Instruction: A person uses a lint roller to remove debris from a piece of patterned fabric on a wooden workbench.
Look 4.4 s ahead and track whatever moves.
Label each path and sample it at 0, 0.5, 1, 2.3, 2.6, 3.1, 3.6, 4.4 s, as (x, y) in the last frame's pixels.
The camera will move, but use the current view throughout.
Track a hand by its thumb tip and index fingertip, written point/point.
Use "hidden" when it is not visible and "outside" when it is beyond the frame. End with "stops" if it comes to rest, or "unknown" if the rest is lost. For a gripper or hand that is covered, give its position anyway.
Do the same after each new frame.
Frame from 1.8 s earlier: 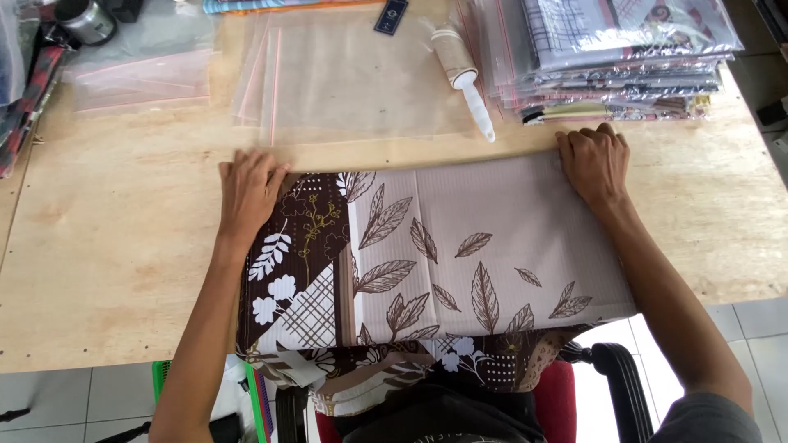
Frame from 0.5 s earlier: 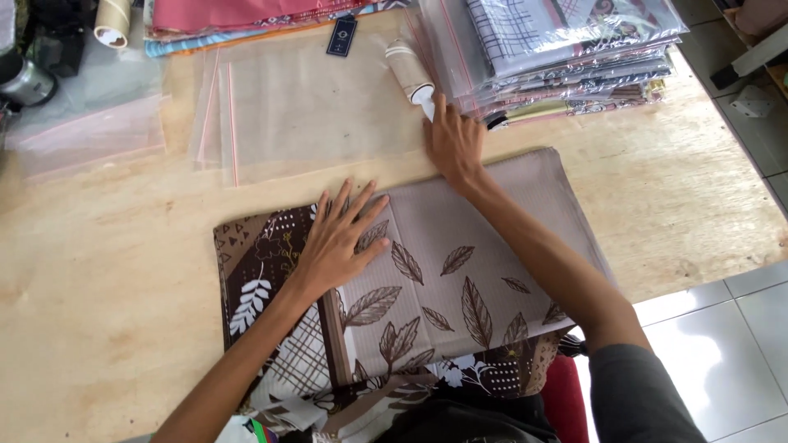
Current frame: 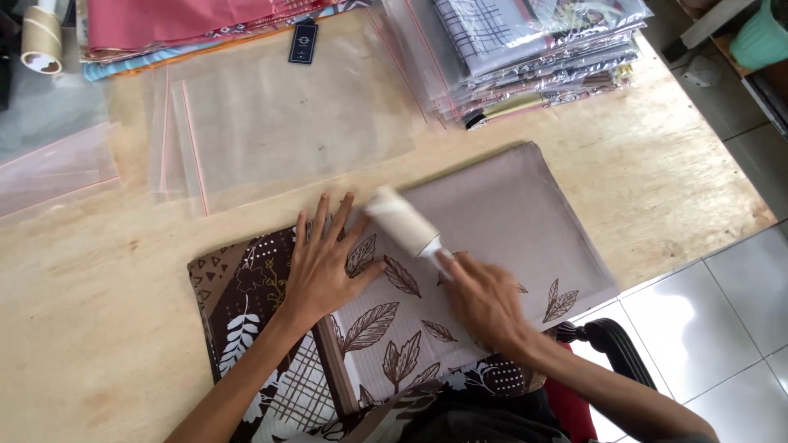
lint roller with white handle: (416, 235) (455, 214) (537, 174) (465, 277) (521, 270) (473, 321) (481, 327) (397, 291)
left hand: (388, 264)/(373, 210) (389, 266)/(368, 208) (389, 267)/(366, 206) (408, 310)/(384, 226) (409, 323)/(387, 230) (411, 321)/(390, 229) (410, 321)/(389, 228) (420, 420)/(416, 352)
right hand: (450, 279)/(437, 255) (477, 268)/(472, 250) (531, 237)/(538, 215) (484, 343)/(481, 317) (536, 327)/(537, 305) (501, 384)/(500, 355) (503, 396)/(501, 363) (438, 303)/(425, 287)

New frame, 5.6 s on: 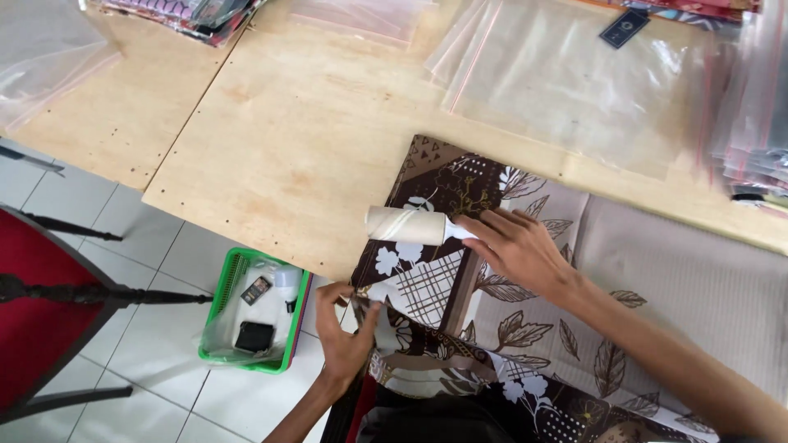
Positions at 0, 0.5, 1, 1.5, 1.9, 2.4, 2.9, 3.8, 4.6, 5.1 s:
lint roller with white handle: (428, 228) (439, 196) (433, 258) (457, 172) (461, 160) (435, 276) (605, 336) (709, 397) (592, 369) outside
left hand: (377, 303)/(352, 289) (358, 300)/(353, 294) (357, 296)/(345, 290) (353, 296)/(349, 288) (350, 298)/(350, 292) (410, 239)/(407, 194) (447, 250)/(450, 211) (459, 261)/(457, 212) (455, 260)/(450, 211) (489, 260)/(492, 203)
right hand: (466, 241)/(458, 223) (478, 212)/(468, 196) (476, 274)/(466, 257) (492, 198)/(488, 175) (492, 176)/(487, 162) (436, 363)/(418, 341) (577, 392)/(568, 382) outside (580, 437)/(564, 424) outside/(755, 415)

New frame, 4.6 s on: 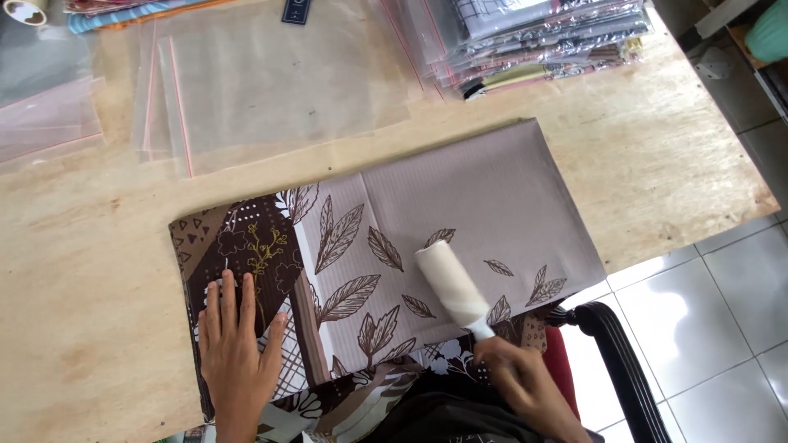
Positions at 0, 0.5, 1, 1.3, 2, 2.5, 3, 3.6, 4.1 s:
lint roller with white handle: (464, 303) (603, 213) (471, 164) (579, 133) (551, 149) (402, 216) (527, 168) (562, 192) (518, 241)
left hand: (283, 316)/(247, 274) (302, 299)/(267, 249) (350, 231)/(345, 181) (349, 231)/(344, 181) (332, 225)/(322, 174) (260, 204)/(249, 203) (263, 203)/(262, 179) (364, 270)/(355, 207) (371, 298)/(355, 210)
right hand: (488, 366)/(471, 367) (588, 280)/(572, 255) (494, 218)/(484, 215) (574, 184)/(561, 180) (552, 194)/(538, 188) (433, 259)/(407, 249) (526, 210)/(513, 210) (557, 240)/(546, 236) (534, 298)/(510, 284)

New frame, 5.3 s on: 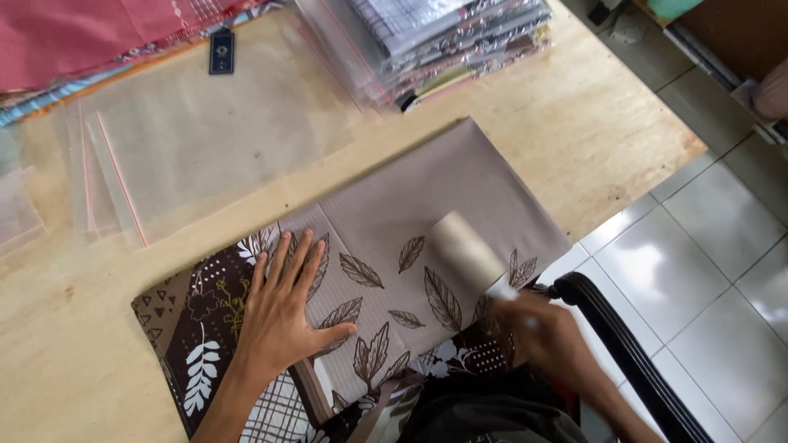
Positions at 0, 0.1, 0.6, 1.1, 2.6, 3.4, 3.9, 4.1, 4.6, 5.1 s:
lint roller with white handle: (481, 268) (529, 238) (488, 280) (477, 290) (266, 278) (292, 388) (295, 415) (271, 335) (223, 356) (240, 399)
left hand: (357, 333)/(320, 239) (358, 333)/(320, 241) (357, 332)/(321, 239) (356, 332)/(319, 241) (193, 267)/(190, 251) (206, 276)/(195, 254) (208, 272)/(199, 251) (208, 272)/(199, 251) (175, 258)/(180, 242) (185, 260)/(186, 241)
right hand: (515, 319)/(494, 310) (551, 294)/(533, 284) (516, 333)/(495, 323) (501, 342)/(485, 333) (308, 274)/(298, 263) (328, 359)/(313, 350) (333, 385)/(316, 381) (314, 333)/(302, 320) (266, 348)/(256, 339) (286, 392)/(281, 381)

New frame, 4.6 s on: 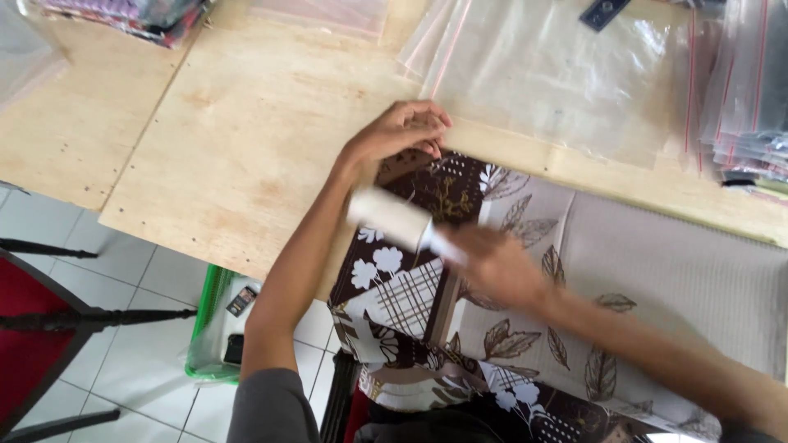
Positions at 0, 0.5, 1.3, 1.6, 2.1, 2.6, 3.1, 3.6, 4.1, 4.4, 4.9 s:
lint roller with white handle: (410, 228) (400, 266) (398, 262) (411, 195) (458, 190) (511, 321) (488, 336) (727, 400) (726, 406) (668, 388) outside
left hand: (440, 133)/(450, 125) (445, 140)/(453, 128) (452, 261)/(444, 269) (433, 318)/(468, 305) (400, 264)/(393, 225) (440, 278)/(444, 235) (453, 287)/(450, 235) stops
right hand: (440, 252)/(438, 239) (433, 295)/(433, 283) (444, 278)/(444, 268) (448, 208)/(439, 183) (457, 266)/(432, 261) (497, 398)/(472, 384) (483, 413)/(469, 414) outside outside outside/(597, 437) outside

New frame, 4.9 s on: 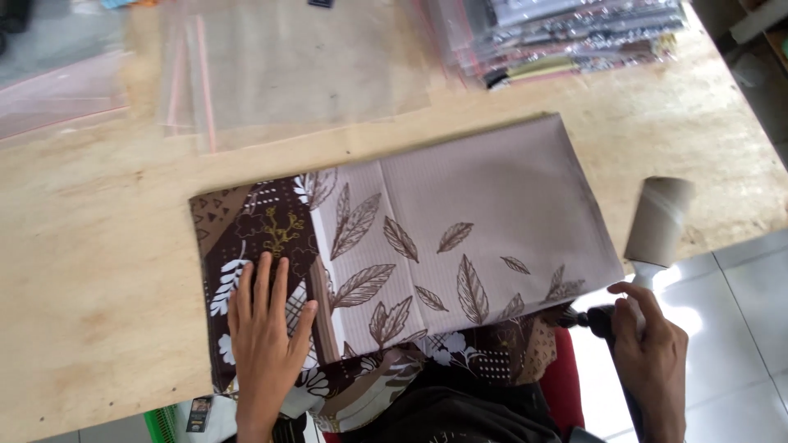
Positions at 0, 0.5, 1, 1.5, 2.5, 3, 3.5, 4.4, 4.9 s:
lint roller with white handle: (653, 245) (389, 204) (563, 142) (522, 156) (531, 221) (622, 234) (554, 275) (369, 285) (346, 224)
left hand: (314, 304)/(285, 258) (323, 198)/(323, 161) (320, 204)/(322, 162) (321, 214)/(330, 183) (346, 259)/(346, 189) (345, 267)/(345, 193) (342, 268)/(343, 192) (288, 197)/(309, 189) (404, 358)/(419, 305)
right hand: (625, 306)/(611, 293) (416, 250)/(401, 257) (550, 198)/(541, 190) (519, 210)/(512, 213) (527, 278)/(507, 272) (602, 285)/(595, 277) (550, 330)/(537, 323) (406, 283)/(396, 269) (379, 218)/(369, 205)

